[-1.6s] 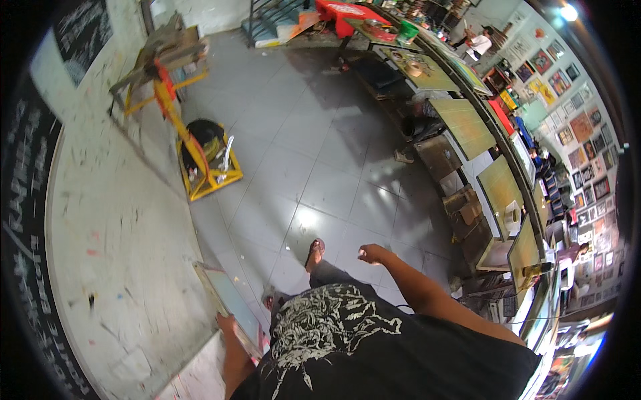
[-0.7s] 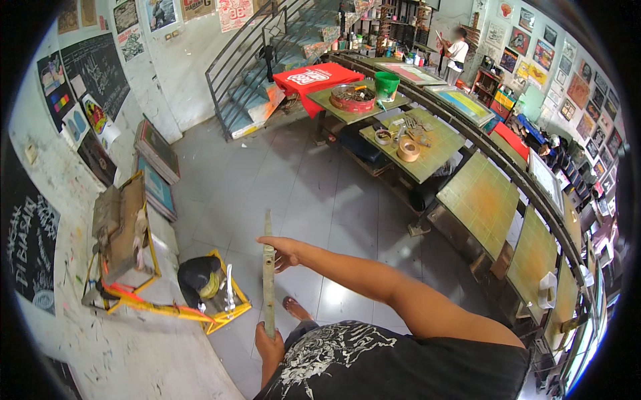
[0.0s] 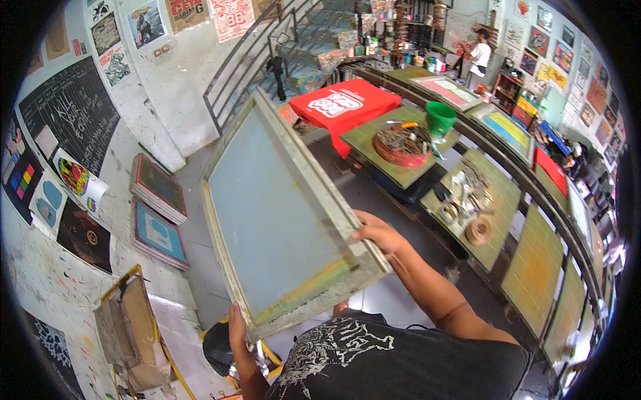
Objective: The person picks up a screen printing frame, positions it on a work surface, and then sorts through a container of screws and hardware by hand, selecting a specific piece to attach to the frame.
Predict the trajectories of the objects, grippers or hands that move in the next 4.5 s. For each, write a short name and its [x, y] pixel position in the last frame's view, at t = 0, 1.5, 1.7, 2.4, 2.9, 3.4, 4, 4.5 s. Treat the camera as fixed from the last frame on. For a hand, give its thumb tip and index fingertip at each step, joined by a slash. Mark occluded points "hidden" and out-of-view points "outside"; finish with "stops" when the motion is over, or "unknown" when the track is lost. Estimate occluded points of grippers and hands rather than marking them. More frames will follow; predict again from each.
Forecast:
metal-framed printing screen: [280, 215] [317, 98] [325, 102] [339, 104] [341, 105] [343, 105] [342, 107] [337, 109]
left hand: [236, 305]/[239, 303] [268, 106]/[267, 107] [281, 104]/[280, 107] [301, 104]/[301, 106] stops
right hand: [351, 234]/[333, 217] [337, 140]/[340, 147] [339, 139]/[342, 145] [345, 135]/[346, 140] stops

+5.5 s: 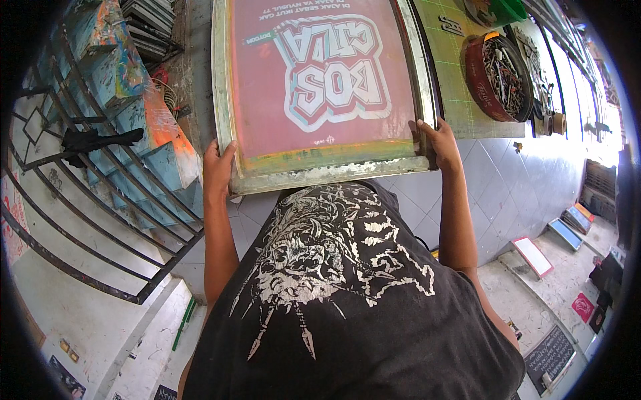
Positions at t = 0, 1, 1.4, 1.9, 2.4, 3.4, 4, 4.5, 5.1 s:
metal-framed printing screen: [320, 70] [319, 70] [319, 70] [319, 69] [319, 70] [317, 68] [316, 57] stops

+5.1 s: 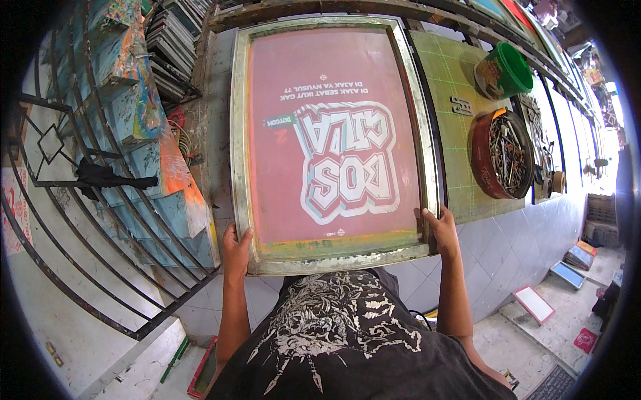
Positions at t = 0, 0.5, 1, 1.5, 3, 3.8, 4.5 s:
left hand: [251, 230]/[247, 222] [252, 229]/[248, 219] [251, 229]/[247, 220] [251, 231]/[247, 221] [251, 244]/[245, 228] [254, 248]/[247, 235] [255, 252]/[248, 239]
right hand: [425, 210]/[424, 207] [425, 212]/[425, 207] [425, 211]/[425, 208] [425, 213]/[425, 208] [427, 211]/[427, 206] [432, 216]/[429, 208] [436, 220]/[433, 213]

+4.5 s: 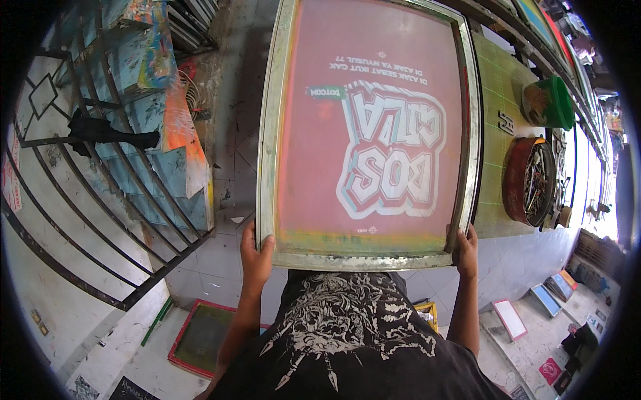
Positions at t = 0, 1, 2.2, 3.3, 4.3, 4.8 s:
metal-framed printing screen: [371, 128] [372, 130] [367, 120] [373, 111] [381, 153] [380, 154]
left hand: [271, 236]/[262, 220] [270, 246]/[259, 228] [265, 248]/[254, 229] [380, 101]/[391, 59] [381, 89]/[389, 55] [379, 82]/[385, 51]
right hand: [459, 230]/[456, 221] [462, 239]/[461, 230] [456, 238]/[455, 230] [457, 219]/[461, 209] [408, 252]/[429, 218] [346, 266]/[371, 234]

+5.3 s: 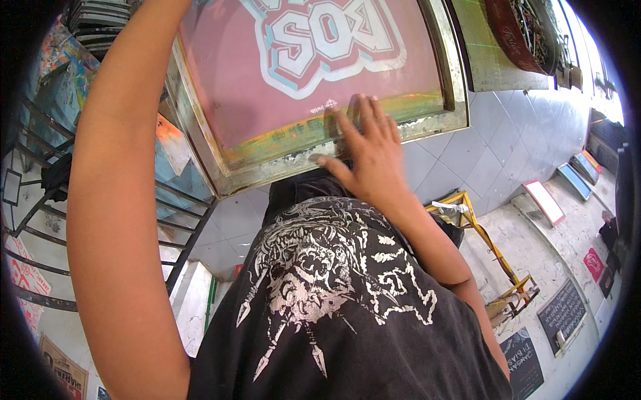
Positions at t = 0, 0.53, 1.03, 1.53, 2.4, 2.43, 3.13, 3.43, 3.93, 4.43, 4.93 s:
metal-framed printing screen: [302, 20] [302, 23] [303, 23] [302, 23] [302, 23] [302, 22] [305, 17] [305, 19] [295, 12] outside outside
right hand: [329, 155]/[344, 108] [478, 126]/[457, 111] [460, 114]/[449, 105] [461, 114]/[450, 105] [461, 114]/[449, 105] [461, 114]/[449, 105] [473, 123]/[455, 109] [457, 113]/[445, 104] [470, 123]/[451, 110] [396, 104]/[408, 77] [371, 111]/[378, 89]

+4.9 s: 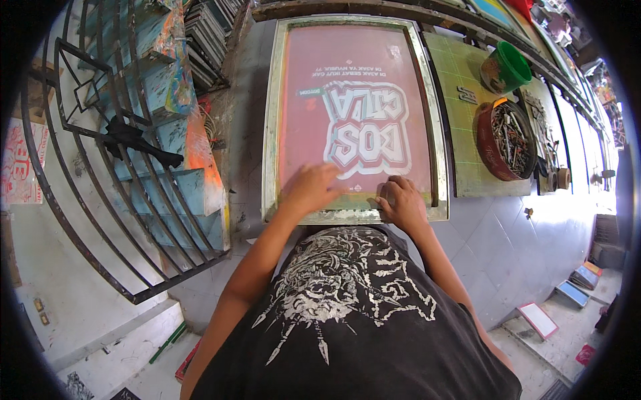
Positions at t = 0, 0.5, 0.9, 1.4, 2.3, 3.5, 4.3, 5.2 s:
metal-framed printing screen: [353, 112] [353, 112] [353, 112] [353, 112] [367, 111] [355, 109] stops
small metal hardware piece: hidden hidden hidden hidden hidden hidden [511, 126] [538, 140]
left hand: [345, 192]/[341, 176] [337, 141]/[322, 112] [336, 128]/[316, 100] [334, 131]/[316, 103] [273, 207]/[268, 196] [343, 290]/[340, 288] [365, 268]/[360, 265] [437, 227]/[429, 219]
right hand: [381, 200]/[389, 187] [384, 203]/[388, 188] [385, 204]/[388, 187] [384, 207]/[389, 191] [520, 166]/[522, 162] [487, 123]/[486, 121] [511, 128]/[511, 127] [545, 142]/[541, 137]

